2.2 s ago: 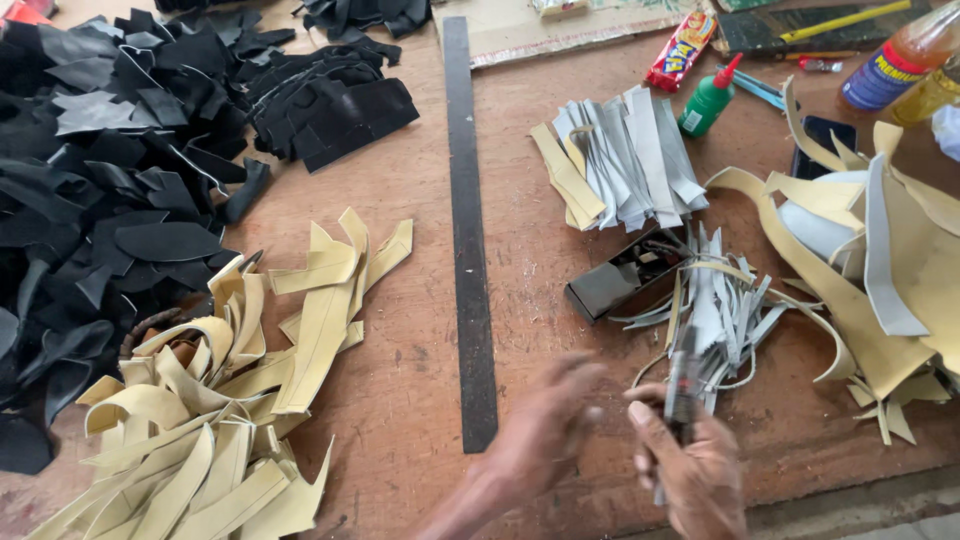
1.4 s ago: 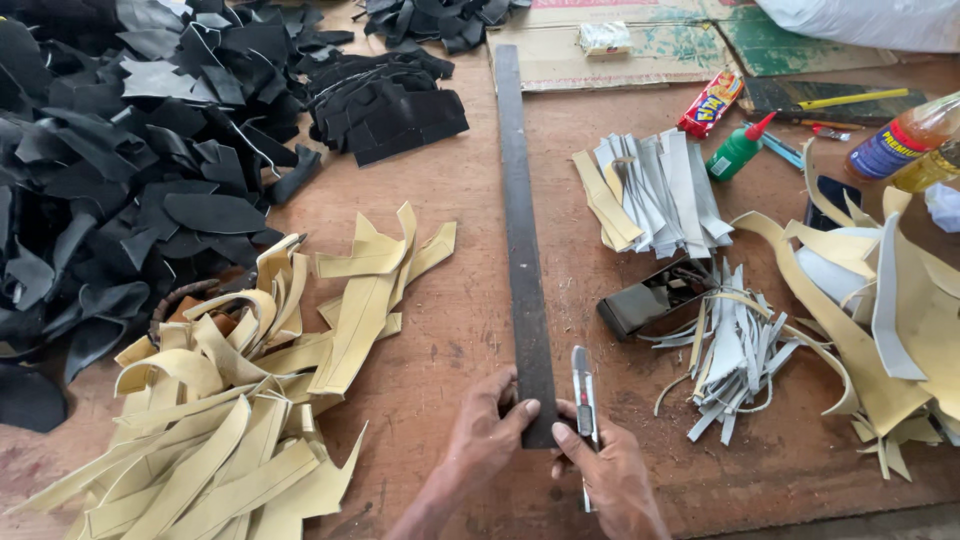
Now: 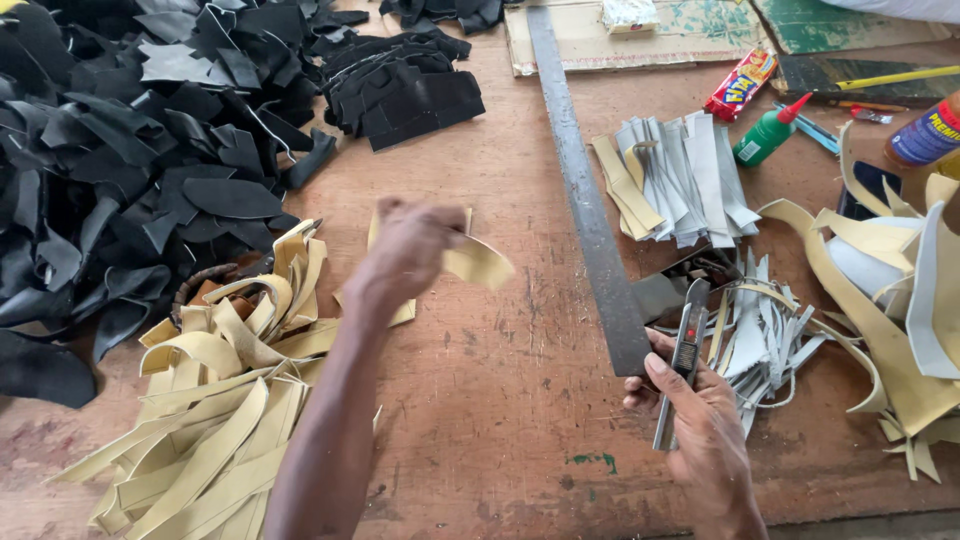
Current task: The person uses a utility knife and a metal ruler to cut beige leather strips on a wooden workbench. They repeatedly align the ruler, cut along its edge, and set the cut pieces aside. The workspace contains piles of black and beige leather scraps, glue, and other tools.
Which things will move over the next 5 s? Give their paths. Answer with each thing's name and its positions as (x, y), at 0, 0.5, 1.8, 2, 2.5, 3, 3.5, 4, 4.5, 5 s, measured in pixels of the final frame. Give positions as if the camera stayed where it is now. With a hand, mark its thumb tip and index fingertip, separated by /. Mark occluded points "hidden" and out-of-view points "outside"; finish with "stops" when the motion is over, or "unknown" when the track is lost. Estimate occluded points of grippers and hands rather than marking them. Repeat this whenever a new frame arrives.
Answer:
long dark metal ruler: (582, 192) (574, 195) (574, 198) (577, 200) (563, 204) (542, 234) (541, 232) (539, 220) stops
silver utility knife: (684, 357) (664, 370) (661, 373) (669, 371) (631, 384) (570, 423) (559, 418) (543, 428) (543, 433) (544, 436)
beige leather strip: (468, 258) (549, 254) (549, 260) (549, 270) (548, 264) (562, 259) stops
left hand: (435, 232)/(459, 251) (546, 289)/(531, 253) (537, 257)/(520, 230) (544, 212)/(542, 208) (552, 313)/(545, 228) (534, 291)/(539, 219) (564, 283)/(560, 219) (541, 297)/(535, 216) (541, 297)/(539, 221) (538, 324)/(538, 221)
right hand: (657, 361)/(644, 335) (636, 374)/(628, 349) (633, 380)/(622, 352) (640, 379)/(628, 352) (607, 396)/(600, 368) (559, 445)/(570, 413) (531, 448)/(579, 393) (522, 452)/(565, 396) stops

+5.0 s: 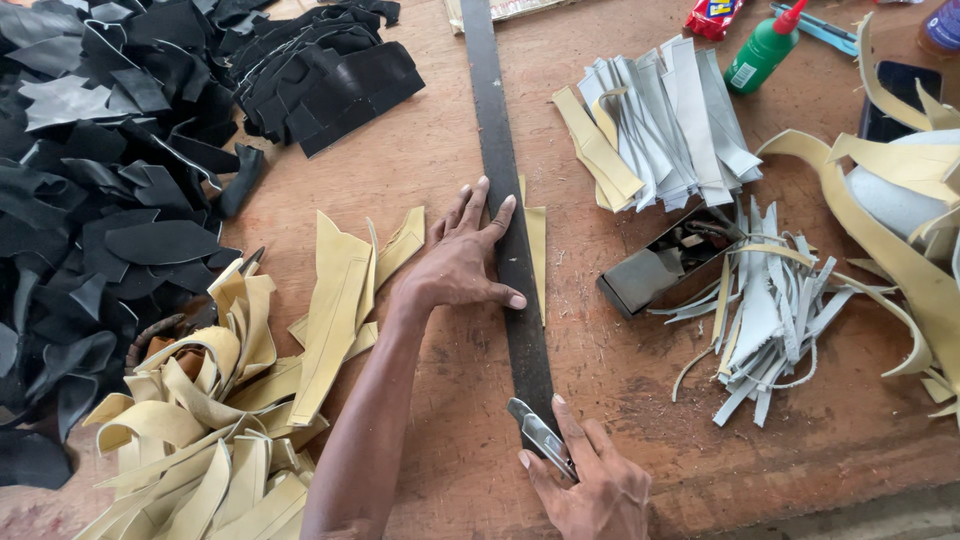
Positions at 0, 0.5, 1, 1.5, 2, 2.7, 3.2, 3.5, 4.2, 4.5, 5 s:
long dark metal ruler: (504, 202) (505, 202) (504, 201) (505, 204) (506, 203) (505, 201) (512, 206) (518, 204) (525, 207) (524, 205) (520, 193)
silver utility knife: (543, 440) (541, 443) (538, 444) (540, 442) (543, 442) (548, 441) (613, 349) (585, 254) (565, 197) (574, 196) (607, 303)
left hand: (521, 318)/(507, 200) (522, 316)/(506, 201) (520, 318)/(504, 201) (524, 316)/(503, 200) (524, 316)/(505, 200) (527, 319)/(509, 198) (536, 312)/(515, 191) (544, 311)/(524, 196) (553, 310)/(534, 191) (550, 307)/(536, 198) (548, 297)/(537, 229)
right hand: (528, 456)/(562, 397) (532, 459)/(561, 398) (526, 461)/(561, 402) (530, 459)/(562, 397) (532, 457)/(563, 398) (533, 457)/(566, 396) (614, 367)/(614, 342) (575, 241)/(572, 247) (549, 187)/(551, 204) (555, 185)/(565, 208) (576, 284)/(585, 302)

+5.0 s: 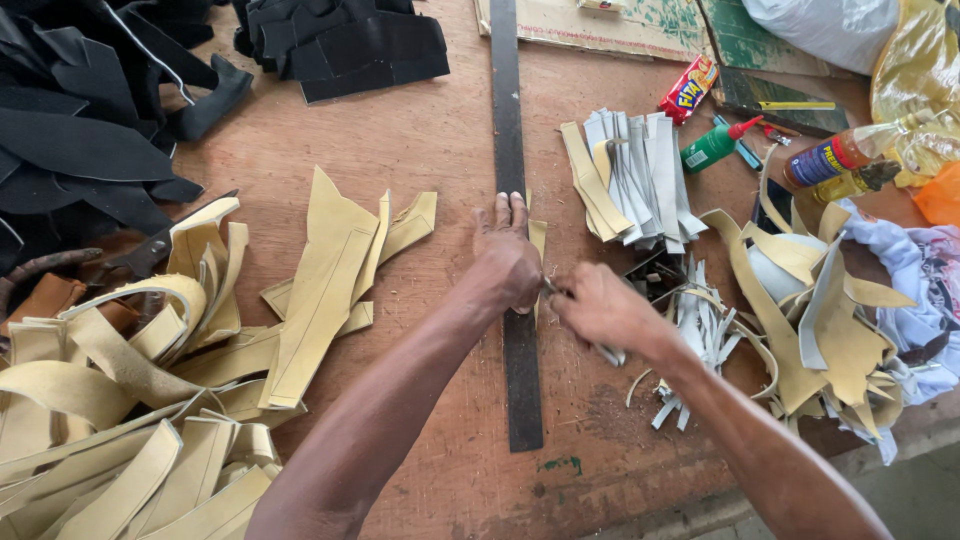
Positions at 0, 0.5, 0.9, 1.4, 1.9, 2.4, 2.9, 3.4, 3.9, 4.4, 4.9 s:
silver utility knife: (582, 318) (566, 386) (670, 348) (664, 332) (644, 333) (672, 327) (639, 334) (627, 302) (586, 264) (552, 218) (557, 225)
left hand: (521, 304)/(514, 240) (511, 302)/(507, 249) (509, 307)/(507, 223) (511, 313)/(506, 209) (506, 315)/(504, 211) (504, 315)/(502, 207) (500, 314)/(502, 204) (506, 312)/(506, 205) (504, 325)/(508, 207) (516, 323)/(516, 211) (511, 321)/(516, 216)
right hand: (560, 297)/(559, 314) (565, 393)/(559, 390) (671, 356)/(638, 320) (670, 337)/(637, 315) (649, 340)/(633, 313) (674, 336)/(653, 299) (643, 344)/(616, 313) (622, 318)/(630, 269) (581, 260)/(578, 259) (536, 204)/(526, 209) (542, 216)/(538, 226)

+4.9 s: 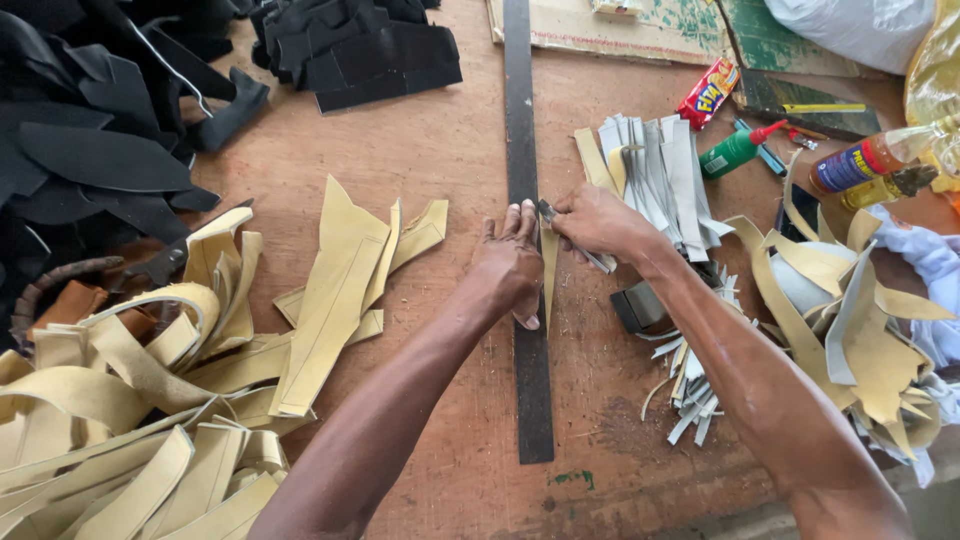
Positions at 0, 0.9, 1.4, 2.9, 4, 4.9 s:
silver utility knife: (570, 233) (573, 395) (585, 264) (569, 393) (567, 224) (582, 406)
left hand: (523, 330)/(529, 223) (532, 321)/(528, 245) (527, 328)/(532, 216) (525, 325)/(520, 268) (523, 341)/(522, 218) (524, 335)/(520, 221)
right hand: (555, 223)/(551, 234) (567, 380)/(561, 387) (573, 240)/(563, 239) (571, 385)/(560, 391) (554, 210)/(551, 228) (584, 399)/(571, 405)

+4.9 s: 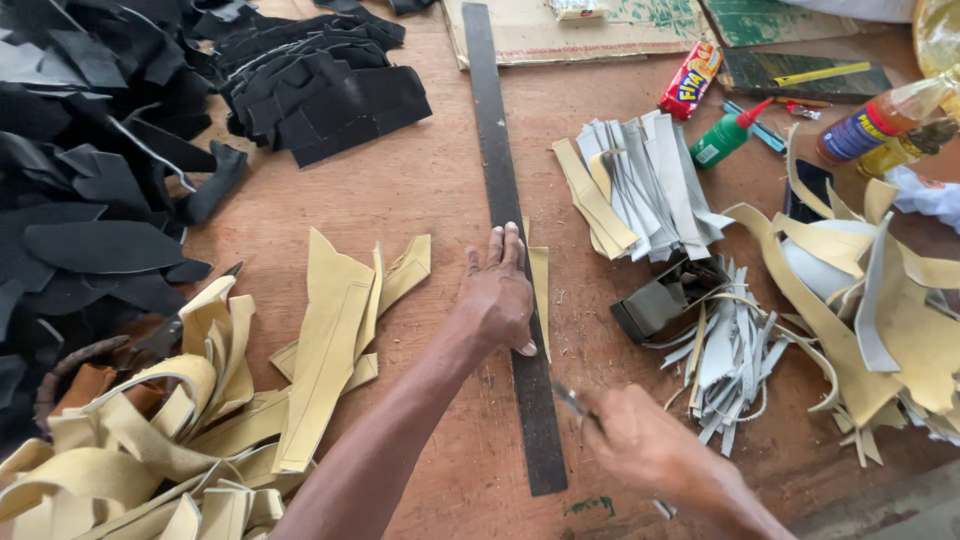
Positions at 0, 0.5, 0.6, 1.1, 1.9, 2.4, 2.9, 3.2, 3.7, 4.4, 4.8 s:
long dark metal ruler: (509, 245) (507, 249) (506, 251) (508, 249) (507, 250) (508, 249) (504, 249) (505, 249) (507, 249) (507, 251) (479, 288)
silver utility knife: (593, 424) (555, 246) (565, 248) (547, 228) (550, 227) (547, 240) (550, 244) (562, 229) (549, 254) (593, 269) (569, 246)
left hand: (528, 355)/(511, 241) (523, 357)/(512, 238) (524, 355)/(511, 237) (529, 357)/(514, 235) (523, 354)/(511, 236) (527, 356)/(512, 233) (523, 355)/(509, 235) (523, 355)/(508, 235) (526, 357)/(514, 234) (521, 353)/(508, 231) (490, 394)/(502, 275)
right hand: (593, 418)/(582, 425) (549, 256)/(553, 231) (547, 257)/(555, 237) (532, 218)/(541, 230) (541, 215)/(554, 225) (535, 230)/(544, 239) (537, 254)/(547, 234) (552, 220)/(558, 224) (545, 240)/(559, 260) (585, 292)/(596, 275) (564, 278)/(574, 251)

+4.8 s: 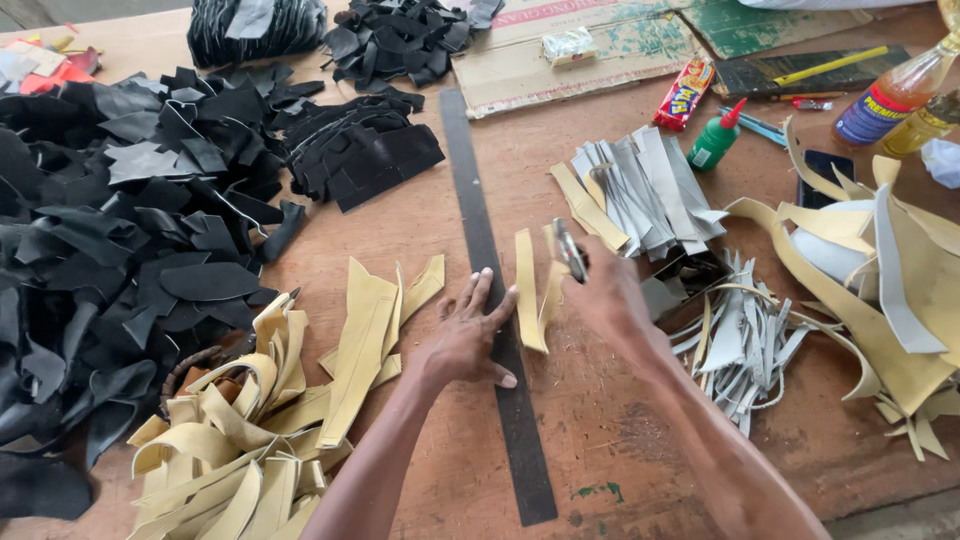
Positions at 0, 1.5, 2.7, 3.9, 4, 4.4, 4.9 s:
silver utility knife: (571, 255) (617, 433) (589, 454) (702, 395) (644, 390) (612, 398) (618, 398)
beige leather strip: (526, 291) (556, 379) (553, 409) (555, 329) (562, 317) (583, 206) (586, 206)
thin beige leather offcut: (550, 293) (769, 401) stops
left hand: (509, 395)/(515, 287) (559, 374)/(551, 327) (551, 399)/(546, 377) (538, 321)/(538, 316) (541, 305)/(543, 300) (572, 202)/(568, 198) (541, 285)/(520, 264)
right hand: (569, 284)/(578, 260) (611, 439)/(605, 409) (594, 470)/(589, 431) (685, 389)/(691, 395) (629, 406)/(628, 412) (596, 406)/(600, 399) (593, 411)/(601, 401)

